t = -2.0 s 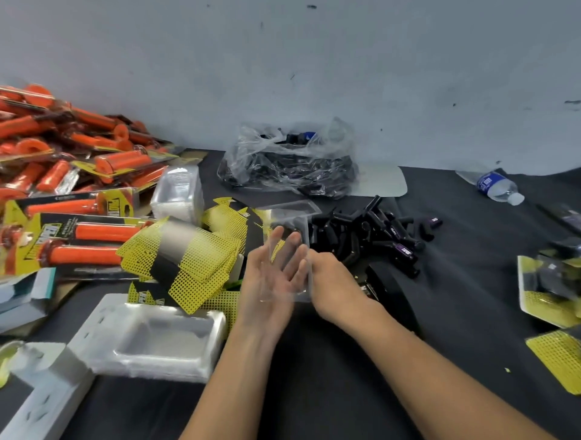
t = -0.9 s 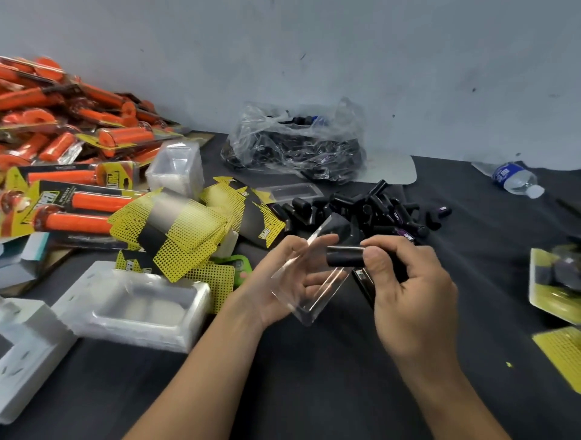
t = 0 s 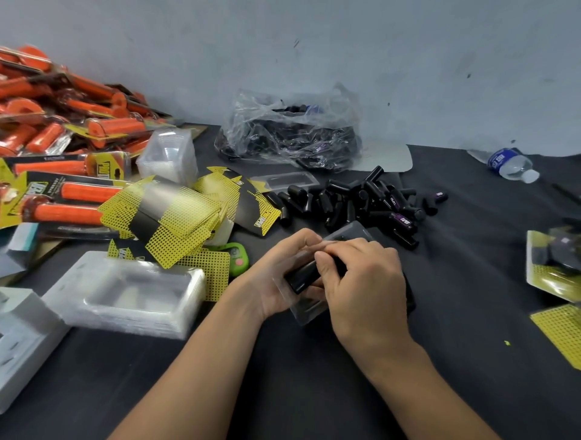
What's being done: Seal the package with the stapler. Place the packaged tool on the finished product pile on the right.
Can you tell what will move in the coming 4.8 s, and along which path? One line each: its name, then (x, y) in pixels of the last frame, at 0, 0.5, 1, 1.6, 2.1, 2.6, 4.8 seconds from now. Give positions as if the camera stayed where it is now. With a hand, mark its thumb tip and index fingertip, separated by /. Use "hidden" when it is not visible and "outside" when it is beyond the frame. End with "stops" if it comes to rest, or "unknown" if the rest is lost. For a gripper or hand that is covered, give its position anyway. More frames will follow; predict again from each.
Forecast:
clear plastic blister shell: (313, 279) (308, 279) (298, 294) (349, 254) (318, 289) (326, 279) hidden
black angled tool with purple label: (310, 273) (315, 278) (307, 285) (356, 241) (330, 267) (333, 257) hidden
left hand: (324, 242)/(336, 256) (324, 245)/(339, 260) (324, 233)/(361, 284) (321, 228)/(348, 226) (324, 258)/(337, 236) (336, 254)/(346, 244) unknown
right hand: (322, 251)/(322, 250) (324, 276)/(308, 254) (313, 292)/(318, 236) (348, 246)/(377, 263) (317, 268)/(335, 259) (322, 266)/(342, 258) (266, 247)/(248, 233)

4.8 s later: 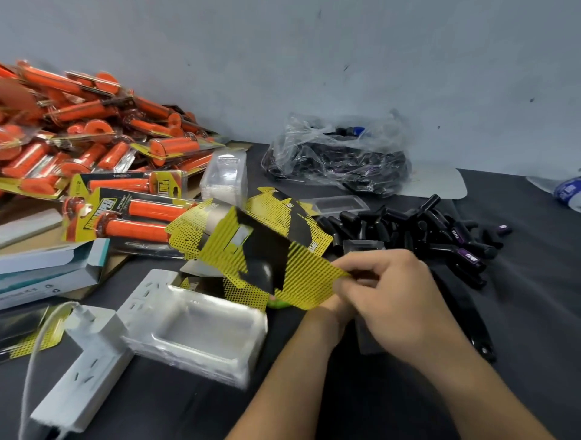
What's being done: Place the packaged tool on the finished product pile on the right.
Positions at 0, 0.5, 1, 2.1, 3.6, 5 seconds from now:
clear plastic blister shell: hidden hidden (376, 310) (353, 247) (358, 257) (414, 262)
yellow and black card with white back: (271, 259) (249, 249) (358, 226) (376, 303) (395, 347) (425, 351)
right hand: (334, 282)/(319, 268) (308, 253)/(295, 244) (412, 255)/(398, 250) (356, 348)/(367, 302) (377, 350)/(399, 283) (427, 307)/(440, 290)

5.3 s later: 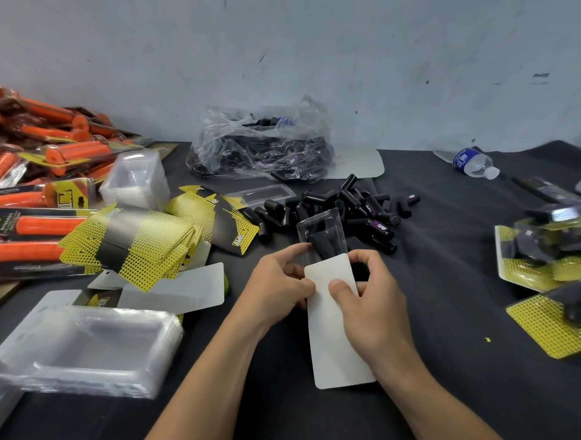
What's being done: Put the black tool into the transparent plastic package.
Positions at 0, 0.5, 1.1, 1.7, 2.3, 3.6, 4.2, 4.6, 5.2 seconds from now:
clear plastic blister shell: (324, 240) (325, 241) (313, 232) hidden hidden hidden hidden hidden (288, 228)
black angled tool with purple label: (323, 245) (324, 245) hidden hidden hidden hidden hidden hidden (293, 228)
yellow and black card with white back: (339, 321) (336, 321) (321, 285) (304, 278) (296, 262) (259, 241) (270, 240) (270, 239) (297, 238)
black stapler: (368, 275) (368, 275) (368, 275) (368, 275) (368, 275) (312, 300) (313, 298) (316, 290) (343, 272)
left hand: (311, 288)/(311, 243) (317, 306)/(311, 231) (303, 257)/(309, 267) (279, 240)/(288, 242) (293, 263)/(314, 236) (260, 241)/(264, 207) (273, 242)/(279, 207) (275, 240)/(283, 205) (301, 235)/(315, 228)
right hand: (334, 282)/(342, 265) (335, 280)/(343, 262) (329, 283)/(341, 277) (326, 281)/(332, 285) (345, 255)/(357, 271) (289, 334)/(302, 281) (292, 314)/(301, 283) (295, 303)/(303, 280) (326, 291)/(344, 248)

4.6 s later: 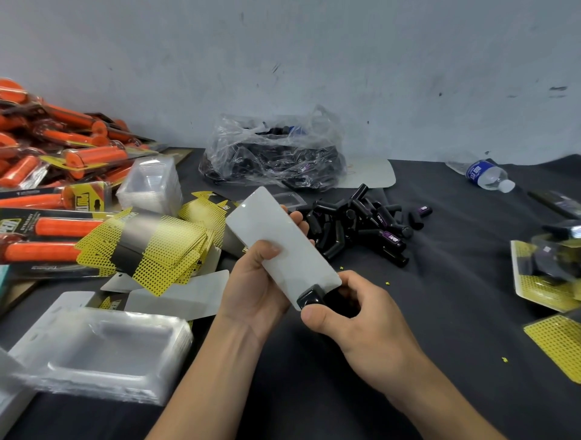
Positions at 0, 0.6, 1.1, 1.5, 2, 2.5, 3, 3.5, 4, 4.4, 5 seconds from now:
clear plastic blister shell: hidden (301, 238) (275, 239) (281, 255) (278, 257) (275, 253) (275, 254) (288, 259) (290, 261) stops
black angled tool with purple label: hidden (306, 238) (273, 231) (275, 243) (272, 244) (270, 245) (272, 244) (289, 250) (292, 253) stops
yellow and black card with white back: (282, 248) (310, 248) (276, 245) (282, 259) (278, 261) (274, 256) (275, 258) (288, 263) (290, 265) stops
black stapler: (329, 302) (354, 285) (365, 290) (348, 343) (357, 342) (354, 338) (357, 334) (356, 333) (357, 337) stops
left hand: (287, 248)/(296, 214) (314, 245)/(327, 238) (282, 248)/(291, 218) (286, 278)/(305, 208) (285, 280)/(309, 212) (274, 278)/(306, 214) (274, 279)/(309, 216) (289, 284)/(326, 224) stops
right hand: (306, 314)/(314, 291) (336, 302)/(357, 259) (341, 327)/(349, 270) (336, 339)/(311, 318) (346, 310)/(311, 316) (342, 309)/(309, 315) (359, 305)/(327, 318) (346, 297)/(315, 312) (341, 304)/(310, 312) (333, 305)/(309, 313) (335, 296)/(320, 316)

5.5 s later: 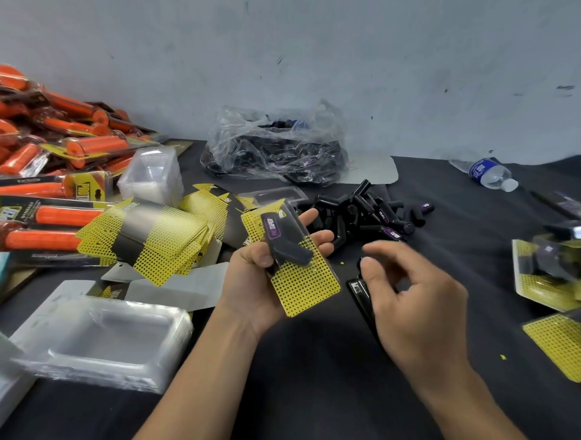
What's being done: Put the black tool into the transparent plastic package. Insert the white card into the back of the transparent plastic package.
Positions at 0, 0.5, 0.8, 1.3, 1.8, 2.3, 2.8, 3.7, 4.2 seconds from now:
clear plastic blister shell: (290, 256) (309, 257) (321, 256) (315, 269) (299, 282) (447, 331) (549, 323) stops
black angled tool with purple label: (282, 241) (305, 250) (318, 245) (308, 263) (291, 279) (451, 321) (572, 314) stops
yellow and black card with white back: (290, 259) (308, 260) (320, 259) (314, 271) (299, 285) (445, 333) (545, 325) stops
yellow and black card with white back: hidden hidden hidden hidden hidden hidden hidden (124, 237) (107, 233)
left hand: (277, 263)/(320, 218) (295, 270)/(352, 238) (312, 255)/(329, 246) (301, 243)/(313, 243) (285, 240)/(294, 229) (477, 329)/(491, 333) (554, 437)/(564, 393) (87, 328)/(108, 282) (92, 306)/(116, 289)
right hand: (365, 261)/(366, 249) (314, 300)/(306, 305) (318, 294)/(310, 297) (326, 308)/(307, 295) (318, 329)/(302, 316) (517, 427)/(504, 410) (530, 411)/(507, 379) (170, 266)/(154, 227) (170, 241)/(156, 249)

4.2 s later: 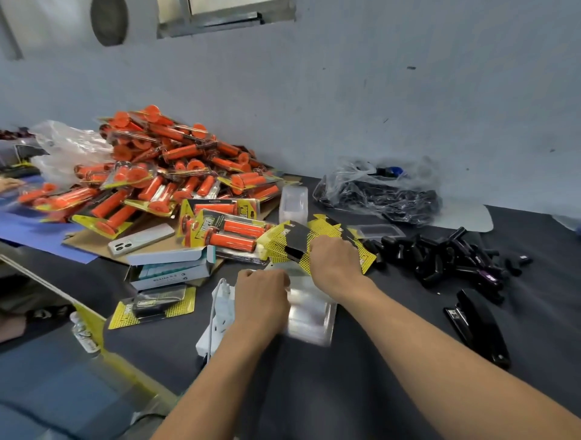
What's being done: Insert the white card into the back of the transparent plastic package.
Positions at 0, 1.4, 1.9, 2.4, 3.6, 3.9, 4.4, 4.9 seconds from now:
clear plastic blister shell: hidden (299, 249) (394, 262) (377, 273) (378, 263) (376, 272) (380, 276) (391, 281)
yellow and black card with white back: (295, 245) (400, 341) (456, 308) (440, 290) (428, 337) (436, 348) stops
left hand: (276, 287)/(286, 280) (303, 285)/(306, 281) (390, 288)/(380, 271) (383, 291)/(377, 285) (370, 273)/(378, 264) (372, 286)/(373, 269) (375, 289)/(372, 268) (389, 293)/(390, 276)
right hand: (325, 255)/(320, 259) (431, 319)/(418, 326) (467, 289)/(471, 278) (441, 320)/(453, 328) (424, 325)/(430, 319) (449, 285)/(438, 277) (436, 263)/(420, 259) (430, 296)/(421, 285)

